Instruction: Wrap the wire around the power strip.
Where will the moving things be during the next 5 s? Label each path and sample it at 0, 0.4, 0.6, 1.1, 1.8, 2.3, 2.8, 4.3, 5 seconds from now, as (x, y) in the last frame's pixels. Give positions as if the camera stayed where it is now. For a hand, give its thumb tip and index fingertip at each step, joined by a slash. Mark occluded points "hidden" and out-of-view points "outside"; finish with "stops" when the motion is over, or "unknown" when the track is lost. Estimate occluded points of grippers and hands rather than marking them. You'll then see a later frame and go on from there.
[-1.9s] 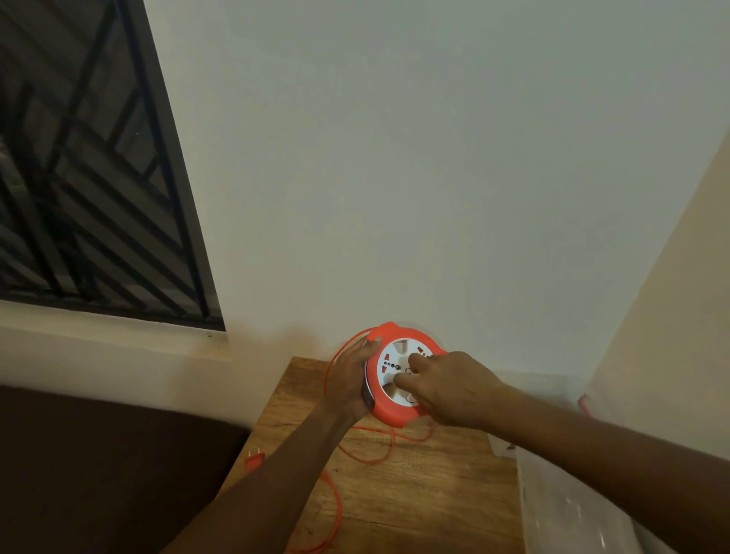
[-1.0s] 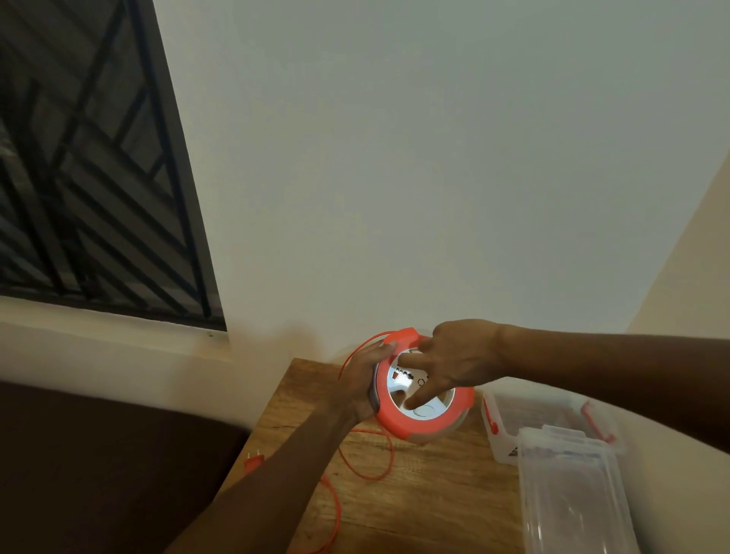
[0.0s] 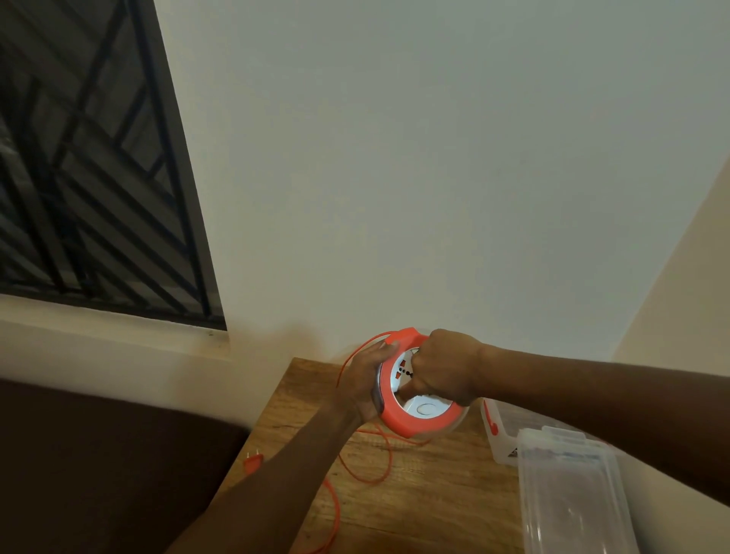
round orange and white power strip reel: (422, 383) (410, 367) (411, 366) (420, 369) (416, 378) (413, 378) (419, 386) (416, 371) (416, 371)
left hand: (393, 345)/(405, 352) (388, 336)/(398, 337) (381, 338)/(394, 337) (388, 337)/(402, 341) (390, 345)/(399, 344) (384, 342)/(396, 345) (400, 344)/(403, 350) (392, 340)/(402, 343) (391, 338)/(403, 340)
right hand: (438, 398)/(426, 389) (400, 382)/(394, 336) (391, 380)/(411, 334) (434, 398)/(390, 360) (405, 366)/(428, 350) (429, 408)/(394, 388) (452, 404)/(399, 403) (398, 383)/(406, 338) (408, 380)/(404, 356)

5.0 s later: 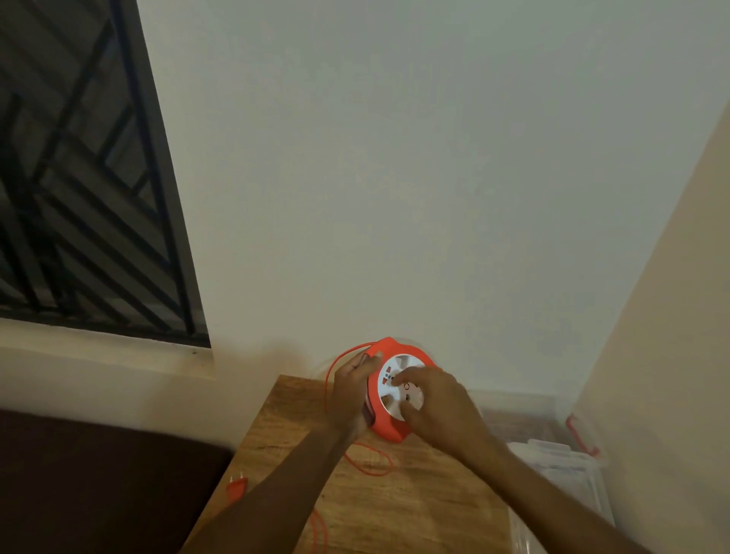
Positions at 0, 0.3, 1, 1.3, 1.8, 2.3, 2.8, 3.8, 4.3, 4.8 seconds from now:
round orange and white power strip reel: (403, 387) (404, 393) (405, 389) (409, 380) (401, 391) (397, 413) (389, 390) (404, 316) (421, 319) (414, 325)
left hand: (378, 355)/(390, 356) (376, 357)/(388, 362) (378, 352)/(387, 355) (385, 353)/(393, 354) (381, 355)/(395, 366) (383, 374)/(396, 386) (373, 355)/(384, 362) (383, 277)/(391, 282) (405, 280)/(414, 284) (391, 294)/(396, 293)
right hand: (395, 397)/(391, 373) (429, 422)/(383, 398) (405, 406)/(386, 378) (406, 372)/(417, 368) (406, 406)/(388, 387) (424, 431)/(373, 425) (397, 408)/(360, 381) (437, 334)/(393, 317) (446, 340)/(399, 324) (419, 310)/(423, 297)

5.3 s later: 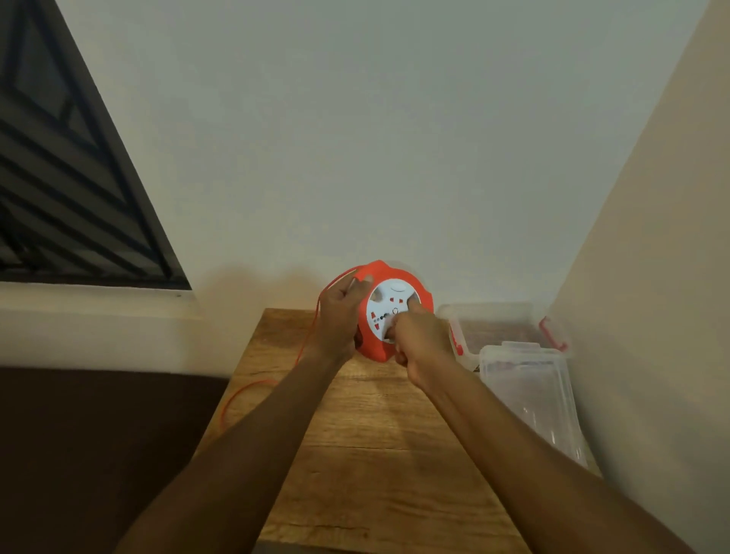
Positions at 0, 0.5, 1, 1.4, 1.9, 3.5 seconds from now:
round orange and white power strip reel: (392, 310) (370, 341) (358, 366) (351, 374) (371, 369) (354, 366)
left hand: (368, 282)/(376, 287) (348, 307)/(360, 313) (353, 331)/(360, 339) (348, 334)/(354, 342) (345, 347)/(353, 347) (330, 342)/(337, 339)
right hand: (396, 330)/(404, 291) (410, 369)/(366, 352) (377, 380)/(339, 387) (367, 376)/(329, 383) (365, 355)/(376, 344) (348, 356)/(359, 340)

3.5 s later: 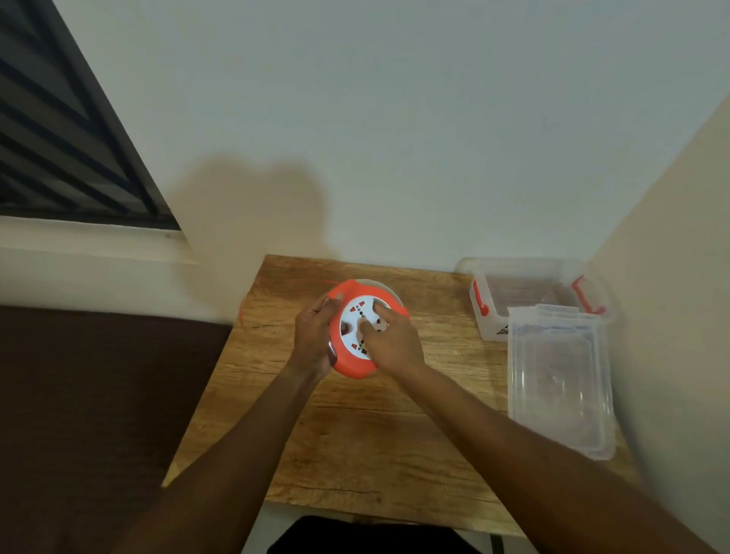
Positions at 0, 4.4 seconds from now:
right hand: (362, 316)/(374, 298) (388, 335)/(382, 301)

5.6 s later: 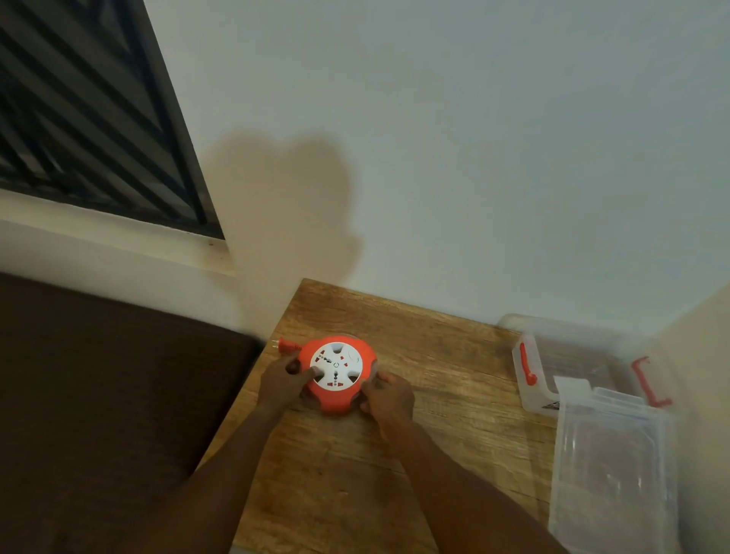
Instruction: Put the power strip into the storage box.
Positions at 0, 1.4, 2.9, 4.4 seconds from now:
clear plastic storage box with red handles: (585, 366) (595, 368) (459, 380) (461, 347)
clear plastic box lid: (614, 476) (610, 485) (440, 504) (442, 464)
left hand: (322, 370)/(309, 359) (541, 367)/(544, 347) (403, 382)/(398, 345) (392, 419)/(402, 415)
right hand: (362, 381)/(365, 386) (670, 497)/(687, 491) (469, 451)/(455, 438) (482, 452)/(493, 433)

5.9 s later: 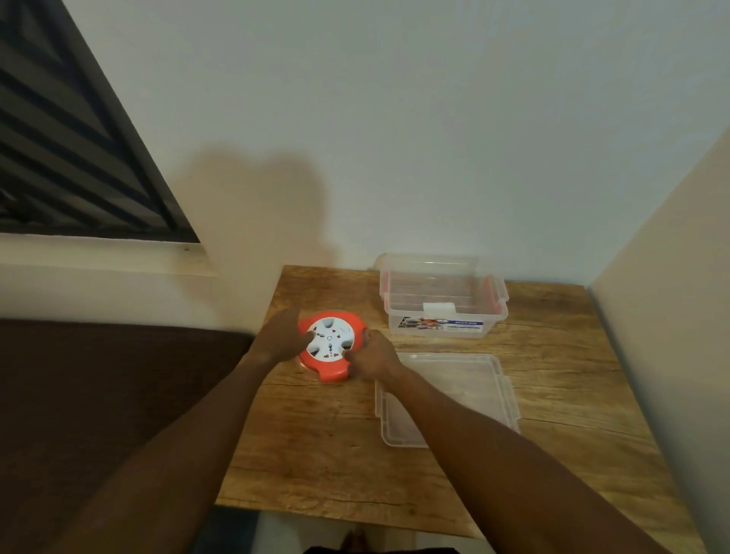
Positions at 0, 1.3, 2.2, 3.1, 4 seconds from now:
round orange and white power strip reel: (331, 342) (440, 259) (453, 295) stops
clear plastic box lid: (446, 399) (446, 399) (446, 399) (446, 399) (460, 345)
left hand: (313, 334)/(299, 306) (410, 255)/(402, 227) (421, 299)/(418, 276) (412, 302)/(410, 282) (380, 357)/(382, 346)
right hand: (340, 357)/(354, 338) (459, 266)/(472, 258) (470, 294)/(476, 288) (498, 282)/(496, 282) (551, 348)/(547, 343)

